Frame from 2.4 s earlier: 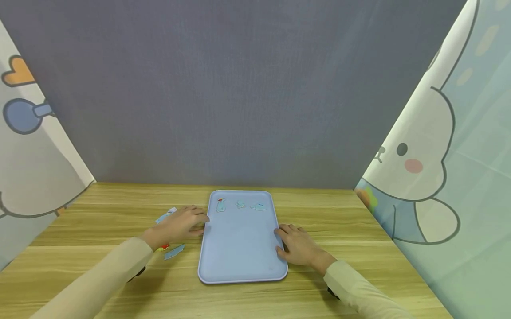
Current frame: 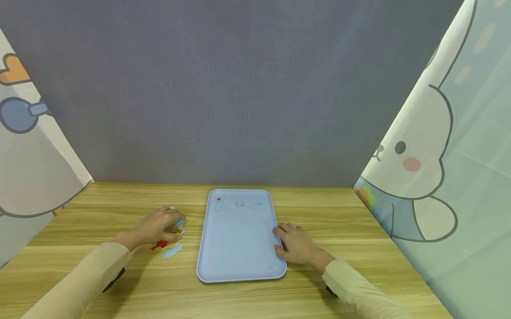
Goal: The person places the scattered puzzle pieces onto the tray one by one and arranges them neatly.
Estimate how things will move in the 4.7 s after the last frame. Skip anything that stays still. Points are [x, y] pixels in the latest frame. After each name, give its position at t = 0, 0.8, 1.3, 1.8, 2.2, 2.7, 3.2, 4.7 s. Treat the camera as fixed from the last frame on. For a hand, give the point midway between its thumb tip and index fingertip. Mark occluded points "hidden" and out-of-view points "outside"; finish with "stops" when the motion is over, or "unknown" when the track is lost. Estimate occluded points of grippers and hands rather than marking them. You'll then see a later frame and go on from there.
yellow cartoon puzzle piece: [180, 229] [181, 229] [181, 229] [183, 229] [186, 229] [194, 229] [204, 228] [218, 223]
left hand: [178, 233] [179, 233] [178, 234] [181, 233] [184, 233] [192, 235] [202, 233] [217, 231]

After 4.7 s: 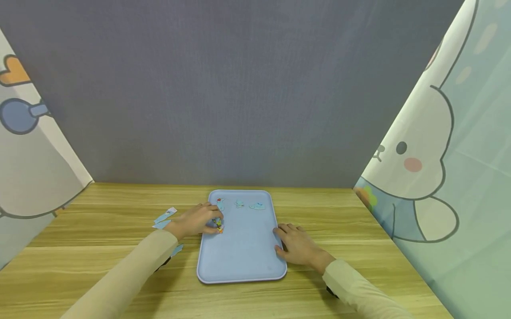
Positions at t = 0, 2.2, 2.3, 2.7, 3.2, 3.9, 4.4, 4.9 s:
left hand: [217, 232] [181, 246] [179, 247] [173, 253] [170, 258] stops

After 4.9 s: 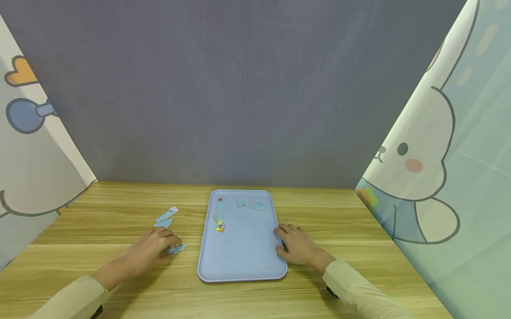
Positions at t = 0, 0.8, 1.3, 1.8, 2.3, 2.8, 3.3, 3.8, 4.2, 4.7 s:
long light blue puzzle piece: [176, 249] [187, 240] [198, 236] [210, 231] [222, 227] [231, 224] [237, 222] stops
left hand: [171, 257] [184, 246] [194, 242] [206, 237] [220, 233] [229, 229] [235, 228] stops

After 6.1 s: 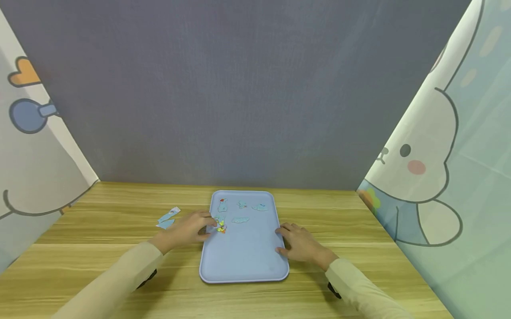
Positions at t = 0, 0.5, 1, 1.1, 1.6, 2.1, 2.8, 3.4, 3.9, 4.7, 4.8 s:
red puzzle piece: [164, 244] [164, 244] [164, 244] [164, 244] [164, 244] [164, 245] [164, 245] [164, 245] [165, 245] [178, 239] [182, 238]
left hand: [210, 236] [196, 237] [179, 246] [176, 247] [163, 251] [160, 251] [160, 253] [160, 252] [161, 252] [175, 246] [179, 244]

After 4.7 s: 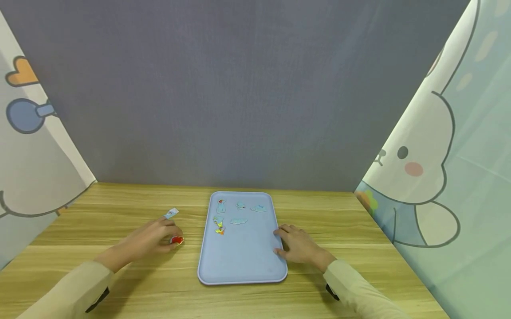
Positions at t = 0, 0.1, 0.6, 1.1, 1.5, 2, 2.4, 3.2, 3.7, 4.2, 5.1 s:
red puzzle piece: [176, 240] [180, 239] [202, 236] [222, 232] [234, 227] [249, 222] [256, 218] [260, 218] stops
left hand: [173, 247] [177, 246] [200, 242] [221, 238] [234, 232] [249, 228] [257, 225] [261, 224] [262, 225] [263, 225] [245, 225]

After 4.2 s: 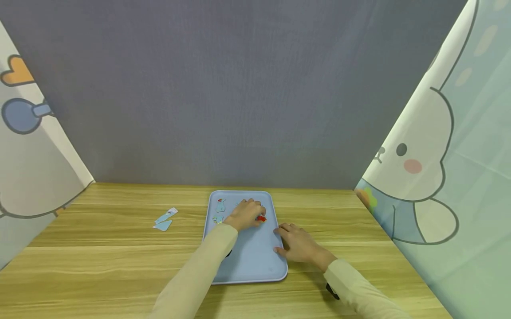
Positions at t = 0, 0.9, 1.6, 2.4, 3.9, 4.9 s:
left hand: [262, 224] [244, 223] [227, 228] [201, 233] [160, 229] [157, 232]

